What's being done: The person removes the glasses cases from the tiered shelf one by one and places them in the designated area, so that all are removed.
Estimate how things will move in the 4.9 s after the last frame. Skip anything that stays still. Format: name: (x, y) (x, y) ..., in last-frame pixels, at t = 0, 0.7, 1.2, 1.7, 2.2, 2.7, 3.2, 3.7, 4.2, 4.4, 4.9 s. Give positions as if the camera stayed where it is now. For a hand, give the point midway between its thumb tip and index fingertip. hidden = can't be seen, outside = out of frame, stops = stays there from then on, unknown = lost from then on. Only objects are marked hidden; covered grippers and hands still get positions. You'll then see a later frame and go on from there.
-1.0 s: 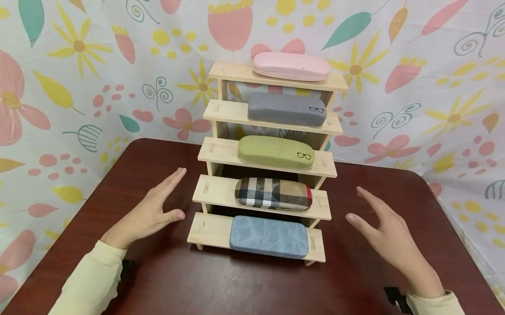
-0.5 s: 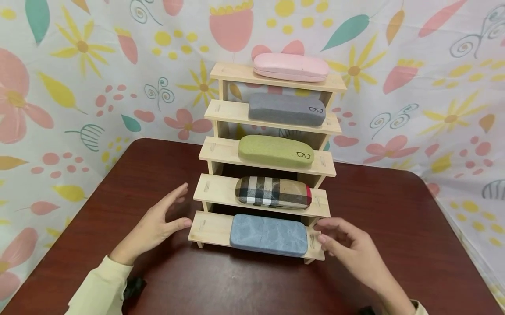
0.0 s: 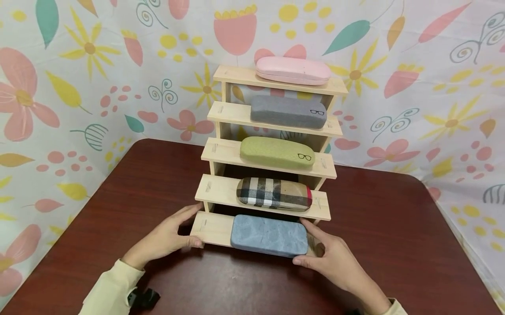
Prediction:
light blue glasses case: (270, 235) (285, 237) (301, 237) (327, 243) (352, 249) (373, 261) (373, 264) (372, 265) (372, 264) (372, 264) (367, 262)
right hand: (304, 238) (320, 242) (336, 240) (365, 245) (388, 251) (410, 259) (407, 264) (405, 267) (406, 267) (407, 268) (396, 233)

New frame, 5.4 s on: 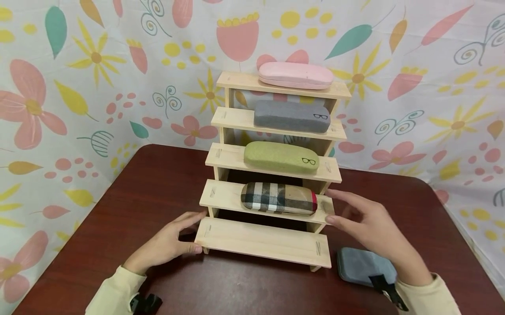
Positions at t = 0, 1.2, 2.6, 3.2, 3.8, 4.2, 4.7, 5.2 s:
plaid glasses case: (279, 199) (296, 199) (361, 211) (379, 228) (374, 240) stops
right hand: (334, 206) (327, 203) (396, 213) (410, 228) (400, 236) stops

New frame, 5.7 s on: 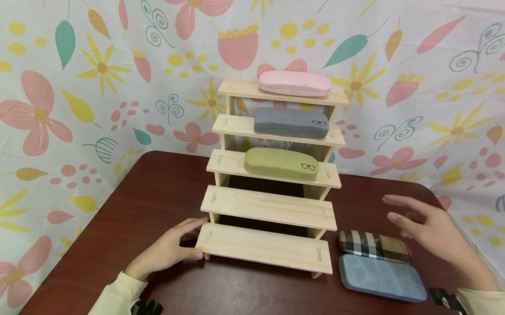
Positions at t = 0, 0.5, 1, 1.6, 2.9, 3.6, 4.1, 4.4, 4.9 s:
green glasses case: (282, 164) (282, 164) (282, 164) (287, 165) (328, 167) (348, 172) (362, 176) (374, 181) (371, 206)
right hand: (393, 205) (346, 171) (312, 165) (315, 165) (359, 168) (380, 174) (393, 179) (405, 187) (400, 205)

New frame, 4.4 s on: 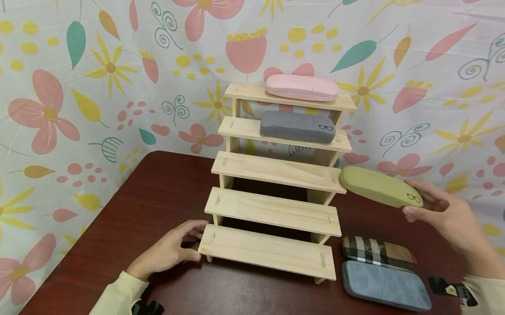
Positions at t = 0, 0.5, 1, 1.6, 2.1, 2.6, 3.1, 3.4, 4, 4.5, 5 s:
green glasses case: (380, 187) (376, 212) (372, 225) (372, 229) (371, 227) (372, 228) stops
right hand: (411, 193) (405, 212) (396, 226) (399, 228) (386, 224) (389, 226) (388, 225) (384, 207) (370, 158) (339, 128) (332, 129)

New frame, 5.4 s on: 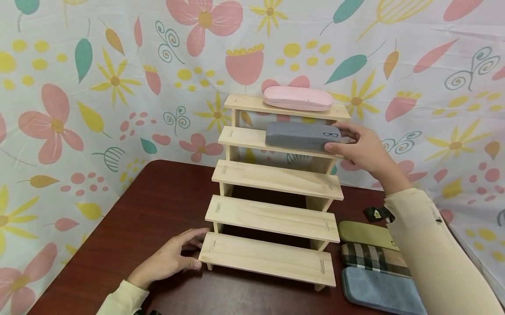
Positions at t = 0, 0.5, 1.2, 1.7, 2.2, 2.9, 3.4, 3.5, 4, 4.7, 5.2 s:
gray glasses case: (303, 136) (318, 137) (345, 141) (365, 146) (386, 161) (366, 210) (365, 214) stops
right hand: (336, 136) (351, 137) (379, 143) (399, 151) (414, 170) (395, 208) (394, 217) (394, 216) (388, 212) (388, 213) (390, 209)

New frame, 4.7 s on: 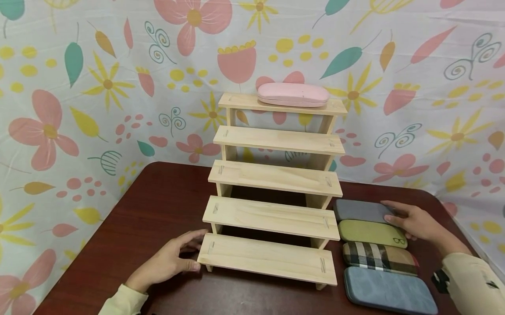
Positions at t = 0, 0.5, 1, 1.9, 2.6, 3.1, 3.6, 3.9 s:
pink glasses case: (293, 94) (293, 94) (293, 94) (293, 95) (299, 95) (316, 97) (328, 98) (340, 99)
right hand: (390, 209) (391, 205) (385, 150) (332, 92) (327, 92) (343, 97) (357, 98) (367, 101)

